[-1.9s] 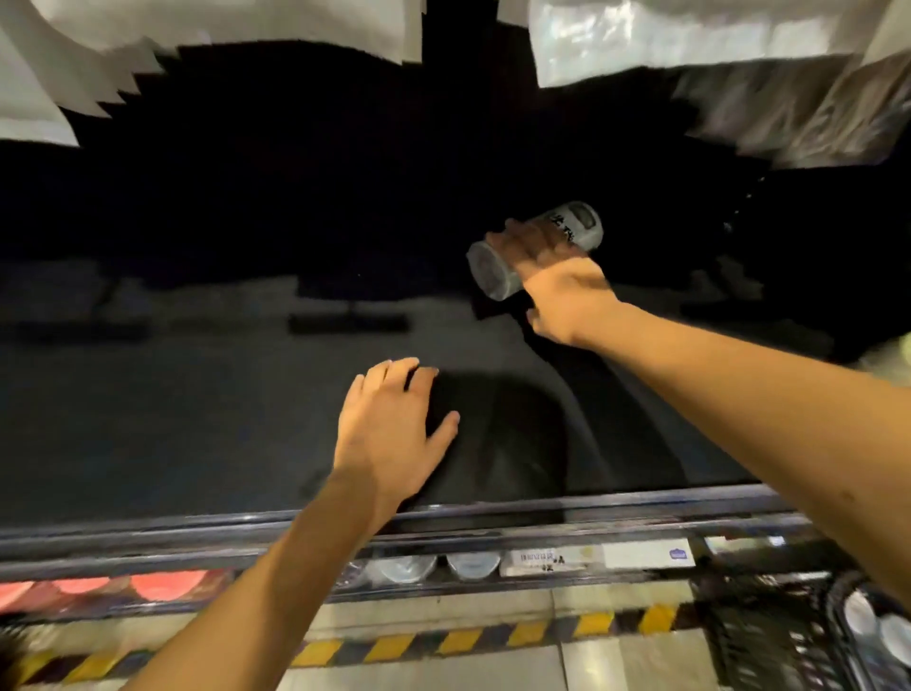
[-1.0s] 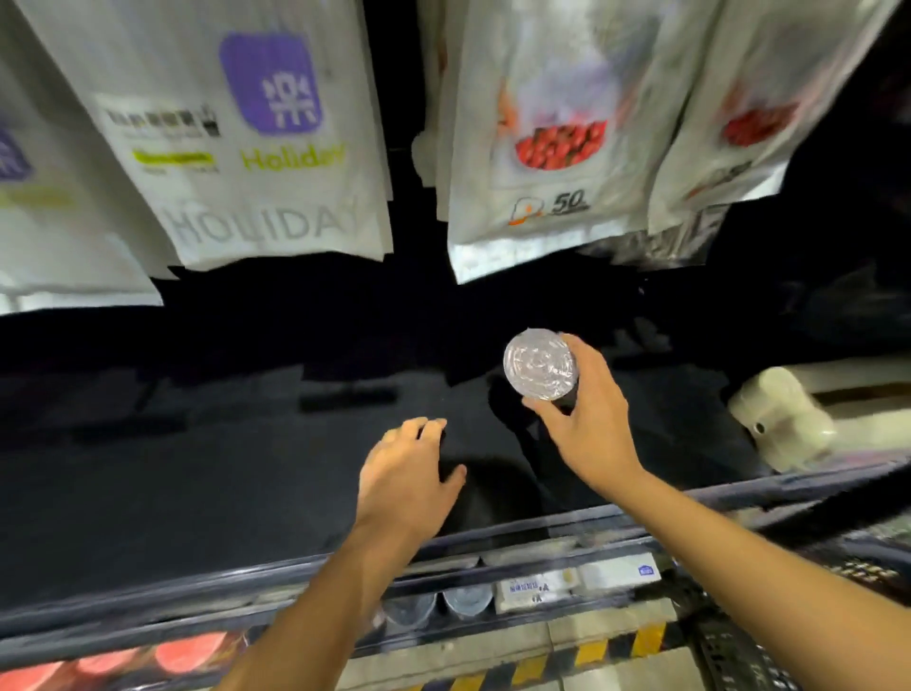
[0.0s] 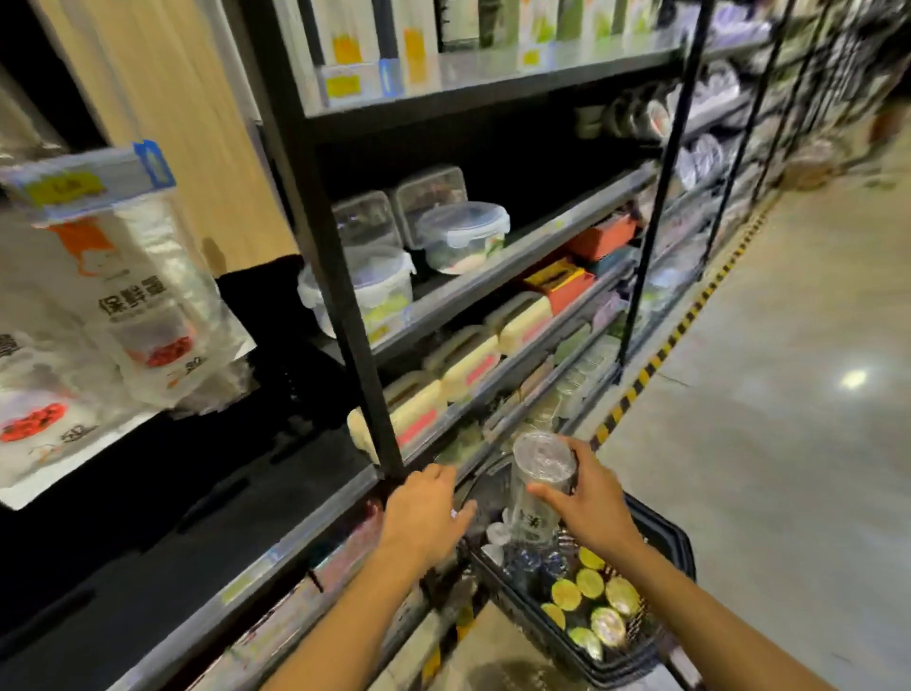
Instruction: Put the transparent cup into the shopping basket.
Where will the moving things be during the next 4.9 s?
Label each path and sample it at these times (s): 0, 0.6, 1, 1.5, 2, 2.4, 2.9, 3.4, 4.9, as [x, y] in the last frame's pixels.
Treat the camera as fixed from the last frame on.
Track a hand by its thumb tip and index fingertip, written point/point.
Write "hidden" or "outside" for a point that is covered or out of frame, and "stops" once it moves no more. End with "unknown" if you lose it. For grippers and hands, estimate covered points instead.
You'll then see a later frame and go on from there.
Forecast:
clear cup pack with white label: [539, 484] [553, 431] [539, 464] [531, 466] [532, 467] [536, 466] [537, 476] [539, 475] [428, 442]
clear cup pack with pinkish top: [498, 534] [498, 534] [498, 534] [498, 534] [498, 534] [498, 534] [512, 530] [516, 524] [378, 469]
left hand: [478, 493]/[458, 463] [504, 435]/[500, 423] [497, 481]/[497, 466] [498, 489]/[500, 467] [496, 490]/[499, 466] [520, 492]/[511, 474] [522, 528]/[504, 506] [522, 518]/[507, 501] [391, 451]/[363, 416]
right hand: [525, 482]/[547, 438] [540, 450]/[563, 438] [532, 488]/[548, 474] [524, 481]/[543, 471] [522, 484]/[553, 473] [534, 490]/[559, 478] [527, 492]/[549, 481] [530, 489]/[552, 481] [421, 472]/[423, 420]

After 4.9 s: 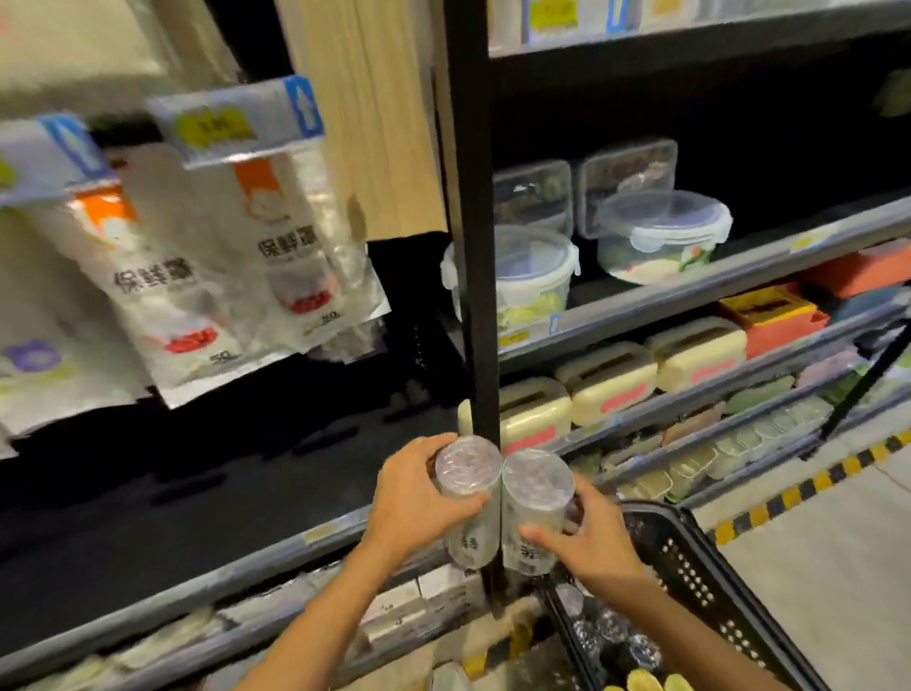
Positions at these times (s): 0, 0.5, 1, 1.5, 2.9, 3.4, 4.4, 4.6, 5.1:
clear cup pack with white label: [535, 509] [415, 424] [421, 419] [423, 430] stops
clear cup pack with pinkish top: [470, 499] [369, 435] [384, 441] [386, 446] [392, 451] stops
left hand: [489, 496]/[469, 442] [383, 433]/[352, 398] [395, 442]/[374, 413] [398, 451]/[376, 422] [566, 564]/[556, 529] [630, 524]/[623, 504] [600, 596]/[585, 557] [599, 599]/[588, 562] [607, 586]/[590, 550]
right hand: [516, 532]/[537, 469] [402, 448]/[423, 402] [411, 440]/[437, 412] [412, 453]/[443, 419] [622, 581]/[631, 562] [691, 555]/[707, 551] [624, 576]/[657, 588] [629, 578]/[657, 588] [629, 571]/[658, 566]

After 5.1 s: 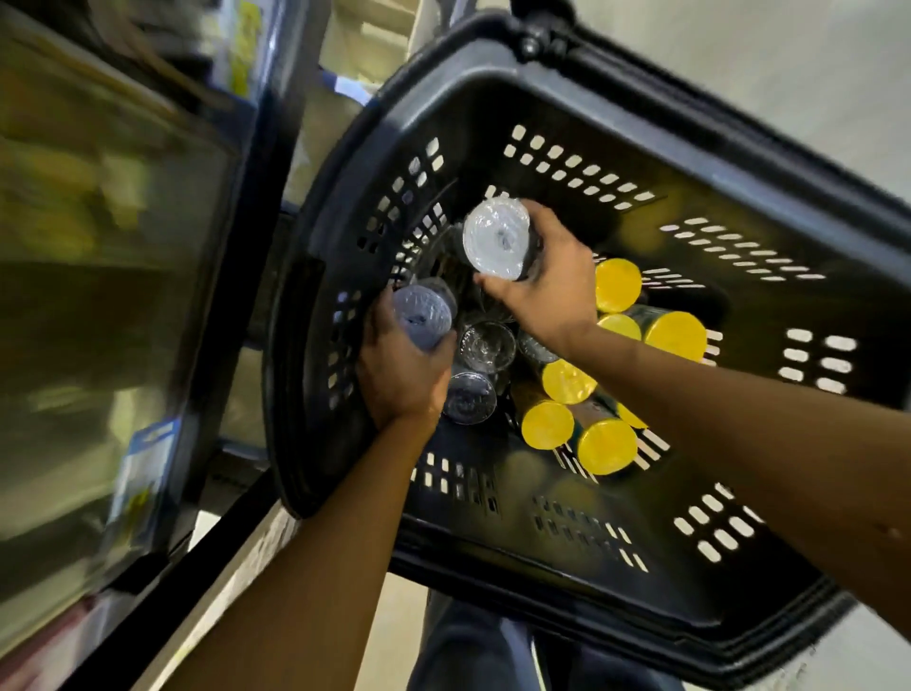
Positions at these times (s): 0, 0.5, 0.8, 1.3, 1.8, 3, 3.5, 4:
clear cup pack with whitish top: [500, 239] [766, 518] hidden hidden hidden hidden hidden hidden
clear cup pack with whitish top: [423, 313] [430, 548] hidden hidden hidden hidden hidden hidden
left hand: [453, 329]/[383, 285] [579, 583]/[287, 420] unknown
right hand: [473, 279]/[513, 210] [669, 641]/[735, 434] unknown

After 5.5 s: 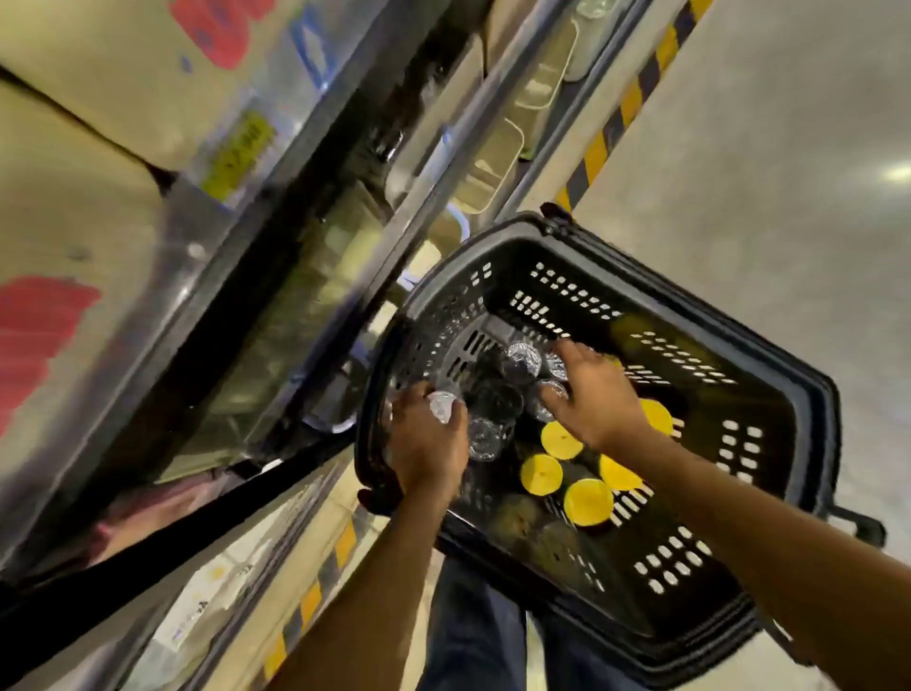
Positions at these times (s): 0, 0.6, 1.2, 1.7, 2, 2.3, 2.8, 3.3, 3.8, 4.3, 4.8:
clear cup pack with pinkish top: [441, 407] [446, 396] [459, 387] [456, 411] [410, 541] outside hidden hidden hidden hidden hidden
clear cup pack with dark top: [521, 362] [510, 360] [510, 356] [537, 381] [555, 451] hidden hidden hidden hidden hidden hidden
left hand: [458, 395]/[429, 379] [464, 397]/[415, 396] [479, 394]/[432, 375] [488, 422]/[414, 370] [485, 582]/[333, 468] unknown
right hand: [538, 381]/[548, 340] [497, 373]/[529, 330] [500, 374]/[525, 335] [516, 415]/[542, 340] [518, 545]/[546, 346] unknown

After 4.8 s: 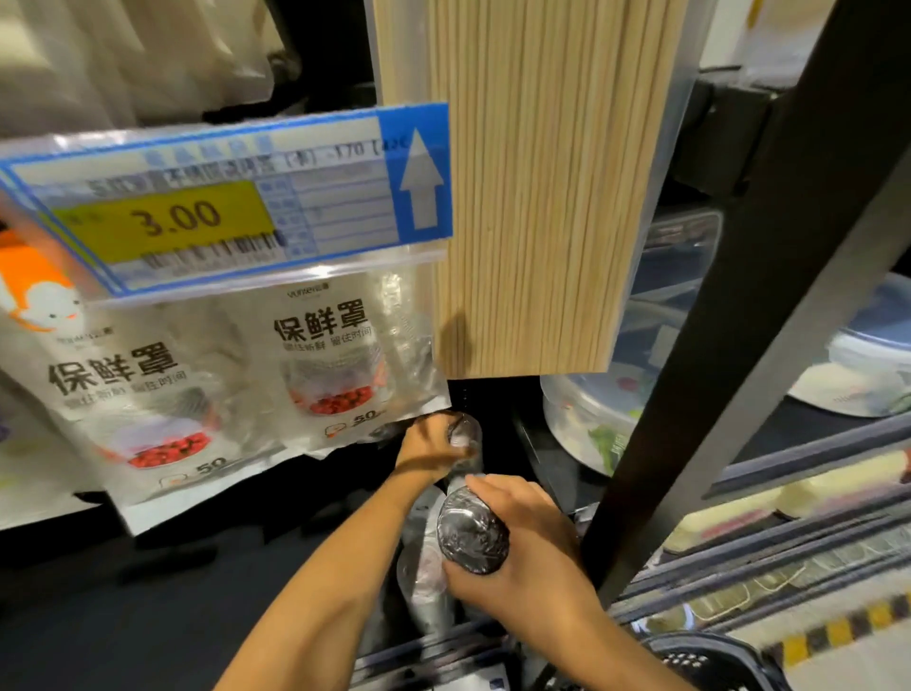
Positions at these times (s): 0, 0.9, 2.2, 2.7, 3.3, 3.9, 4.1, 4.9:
clear cup pack with dark top: [471, 534] [472, 536] [329, 617] stops
left hand: [480, 448]/[470, 431] [483, 461]/[479, 441] [279, 651]/[277, 620] [269, 655]/[269, 617] outside/[324, 678] outside outside outside
right hand: [434, 555]/[446, 470] [435, 559]/[451, 476] [286, 638]/[334, 562] [292, 625]/[337, 549] outside/[395, 660] outside outside outside

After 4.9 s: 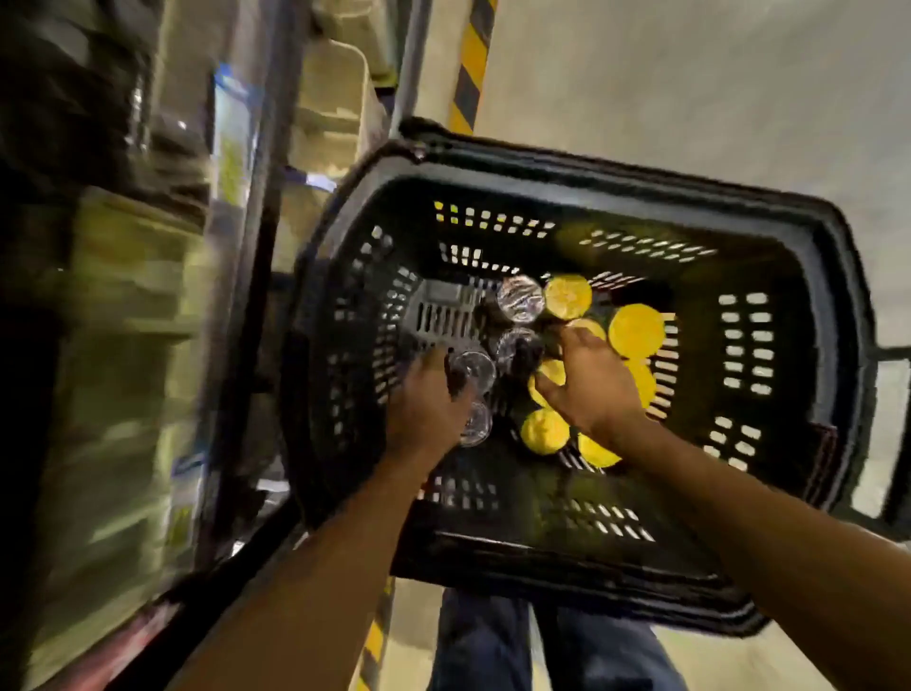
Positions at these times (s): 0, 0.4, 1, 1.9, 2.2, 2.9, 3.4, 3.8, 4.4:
clear cup pack with dark top: [518, 352] [516, 352] [540, 358] hidden hidden hidden hidden hidden hidden
left hand: [471, 376]/[445, 350] [497, 393]/[462, 340] [510, 407]/[461, 351] unknown
right hand: [535, 371]/[553, 327] [507, 375]/[537, 319] [523, 391]/[560, 322] unknown

